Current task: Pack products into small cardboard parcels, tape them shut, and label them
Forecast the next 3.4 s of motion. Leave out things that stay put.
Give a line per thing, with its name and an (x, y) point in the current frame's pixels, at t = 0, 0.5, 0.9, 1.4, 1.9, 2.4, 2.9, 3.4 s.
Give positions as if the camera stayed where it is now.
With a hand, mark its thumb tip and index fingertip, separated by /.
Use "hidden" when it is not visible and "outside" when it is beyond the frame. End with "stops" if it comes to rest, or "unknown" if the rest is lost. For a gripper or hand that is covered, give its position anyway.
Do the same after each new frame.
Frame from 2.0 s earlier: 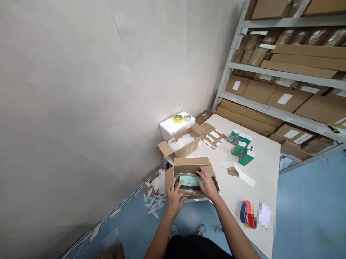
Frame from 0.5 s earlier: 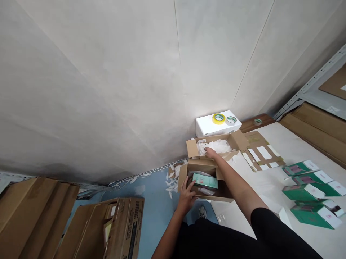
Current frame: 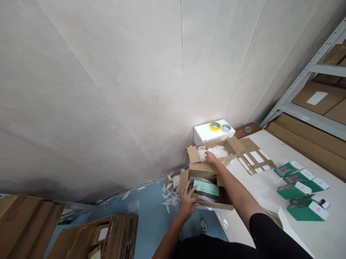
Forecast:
small cardboard parcel box: (207, 187) (208, 184) (208, 185) (204, 190) (209, 199) (248, 219) (275, 224) (264, 213)
green product box: (206, 189) (208, 186) (207, 187) (205, 192) (207, 202) (242, 220) (264, 223) (262, 213)
left hand: (197, 204)/(196, 205) (200, 204)/(201, 205) (200, 203)/(201, 204) (195, 206)/(194, 209) (195, 215)/(194, 218) (226, 229)/(225, 231) (248, 224)/(248, 225) (239, 208)/(247, 196)
right hand: (207, 158)/(204, 153) (199, 154)/(202, 153) (203, 154)/(202, 154) (206, 160)/(206, 156) (213, 200)/(216, 188) (266, 238)/(271, 226) outside/(312, 252) (276, 237)/(286, 234)

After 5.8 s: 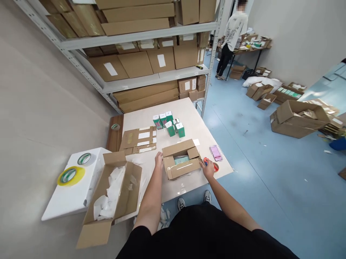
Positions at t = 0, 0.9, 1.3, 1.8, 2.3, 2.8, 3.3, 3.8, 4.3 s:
orange and blue tape dispenser: (211, 165) (209, 164) (210, 165) (215, 164) (194, 154) (192, 161) (193, 163) (192, 161) (192, 158)
right hand: (201, 162)/(205, 160) (212, 162)/(211, 160) (209, 170)/(211, 168) (217, 169)/(218, 165) (193, 159)/(192, 154) (189, 166)/(188, 161) (189, 168)/(190, 164) (192, 165)/(192, 163) (195, 163)/(193, 159)

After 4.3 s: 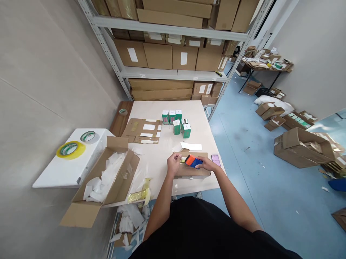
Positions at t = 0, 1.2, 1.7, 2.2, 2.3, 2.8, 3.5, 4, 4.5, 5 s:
small cardboard parcel box: (191, 165) (191, 165) (191, 165) (191, 165) (192, 166) (192, 164) (191, 163) (188, 164) (177, 165) (161, 167)
orange and blue tape dispenser: (193, 162) (188, 161) (189, 163) (187, 162) (193, 163) (204, 161) (217, 163) (219, 165) (189, 161) (163, 162)
left hand: (180, 154)/(180, 156) (169, 163)/(169, 163) unknown
right hand: (196, 168)/(195, 164) (187, 161)/(193, 160) (188, 162)/(193, 161) (187, 163)/(193, 161) (192, 162)/(198, 160) (202, 162)/(207, 161) (219, 163)/(225, 164) (219, 164)/(225, 165) (189, 160)/(196, 162) (161, 161)/(169, 159)

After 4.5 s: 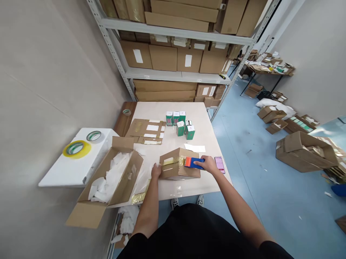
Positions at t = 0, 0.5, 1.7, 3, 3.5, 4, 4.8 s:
small cardboard parcel box: (182, 167) (167, 169) (201, 162) (179, 160) (182, 166) (194, 167) (195, 165)
orange and blue tape dispenser: (194, 163) (168, 163) (215, 160) (190, 159) (180, 164) (194, 164) (218, 162)
right hand: (195, 162)/(202, 164) (167, 162)/(175, 160) (216, 160)/(223, 160) (190, 158)/(196, 160) (180, 162)/(186, 161) (194, 163)/(200, 162) (216, 162)/(222, 162)

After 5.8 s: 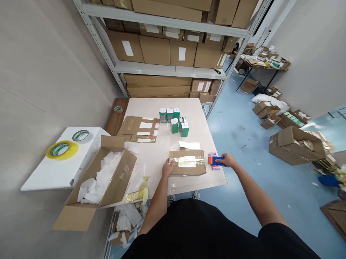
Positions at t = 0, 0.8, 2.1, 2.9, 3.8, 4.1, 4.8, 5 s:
small cardboard parcel box: (188, 163) (188, 163) (163, 163) (176, 160) stops
orange and blue tape dispenser: (216, 160) (226, 162) (172, 157) (199, 154) (202, 157) (202, 157) (202, 170) (201, 169)
left hand: (174, 160)/(172, 159) (174, 160)/(173, 160) (159, 158)/(157, 153) (171, 157)/(168, 152) stops
right hand: (216, 161)/(222, 162) (224, 161)/(231, 162) (171, 156)/(178, 156) (200, 155)/(207, 155) (202, 158)/(208, 158) (203, 158)/(209, 157) (204, 173)/(204, 173) (202, 169)/(202, 167)

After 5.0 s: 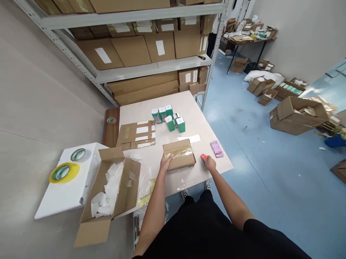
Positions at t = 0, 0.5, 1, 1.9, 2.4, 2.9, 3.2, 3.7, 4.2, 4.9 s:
small cardboard parcel box: (179, 155) (172, 162) (162, 160) (170, 155) (176, 152) (178, 148) stops
white label strip: (189, 138) (189, 138) (189, 138) (189, 138) (189, 132) (195, 130) (198, 128) (199, 129) (206, 127) (200, 129)
left hand: (173, 154)/(170, 152) (167, 161)/(157, 151) (156, 167)/(150, 165) (165, 172)/(164, 168) (171, 168)/(169, 164) (187, 132)/(185, 133) (189, 132)/(188, 132) (191, 136)/(187, 132) (200, 128)/(199, 128) (199, 126)/(197, 127)
right hand: (205, 159)/(205, 158) (184, 154)/(185, 152) unknown

